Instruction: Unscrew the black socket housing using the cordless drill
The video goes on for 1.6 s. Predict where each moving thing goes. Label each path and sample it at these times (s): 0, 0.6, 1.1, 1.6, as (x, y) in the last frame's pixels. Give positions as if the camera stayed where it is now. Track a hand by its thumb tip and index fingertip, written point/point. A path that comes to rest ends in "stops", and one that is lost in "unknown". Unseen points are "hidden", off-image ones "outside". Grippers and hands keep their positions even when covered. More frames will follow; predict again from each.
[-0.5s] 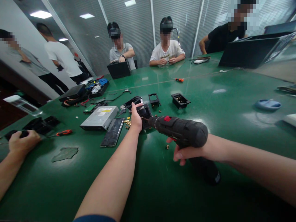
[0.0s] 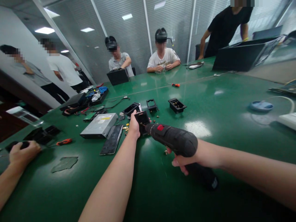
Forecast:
right hand: (168, 171)/(167, 158) (170, 170)/(161, 154) (171, 172)/(167, 158) (172, 170)/(164, 155)

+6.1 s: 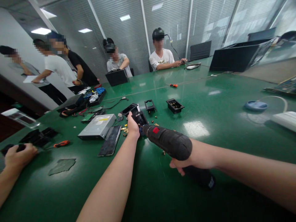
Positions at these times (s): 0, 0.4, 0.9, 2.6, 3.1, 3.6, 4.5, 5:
right hand: (167, 173)/(162, 164) (169, 174)/(175, 166) (169, 176)/(172, 165) (168, 175)/(161, 163) (168, 174)/(170, 162) (168, 175)/(174, 166) (167, 173)/(156, 160) (167, 174)/(159, 161)

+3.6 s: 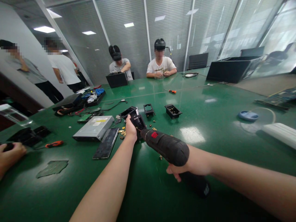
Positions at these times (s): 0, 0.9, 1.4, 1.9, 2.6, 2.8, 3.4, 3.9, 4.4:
right hand: (164, 181)/(171, 171) (164, 179)/(153, 165) (164, 180)/(156, 166) (164, 179)/(159, 166) (165, 179)/(166, 167) (165, 179)/(167, 167) (164, 179)/(165, 168) (165, 179)/(166, 167) (165, 179)/(167, 168)

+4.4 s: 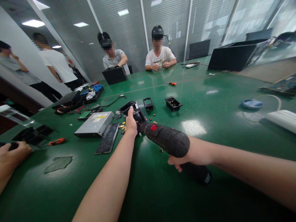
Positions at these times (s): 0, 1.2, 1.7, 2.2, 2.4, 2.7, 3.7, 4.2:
black cordless drill: (169, 141) (171, 138) (171, 140) (174, 134) stops
right hand: (166, 170)/(168, 159) (171, 173)/(165, 158) (181, 170)/(163, 158) (184, 160)/(164, 156) stops

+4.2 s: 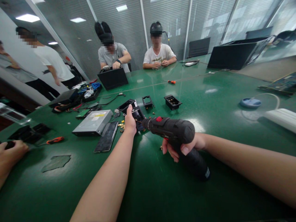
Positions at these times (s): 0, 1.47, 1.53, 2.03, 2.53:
black cordless drill: (174, 131) (164, 142) (166, 138) (169, 135) (168, 136)
right hand: (183, 157)/(164, 153) (156, 175)/(168, 159) (154, 167)/(165, 155) (159, 160)/(164, 149) (158, 162)/(166, 153)

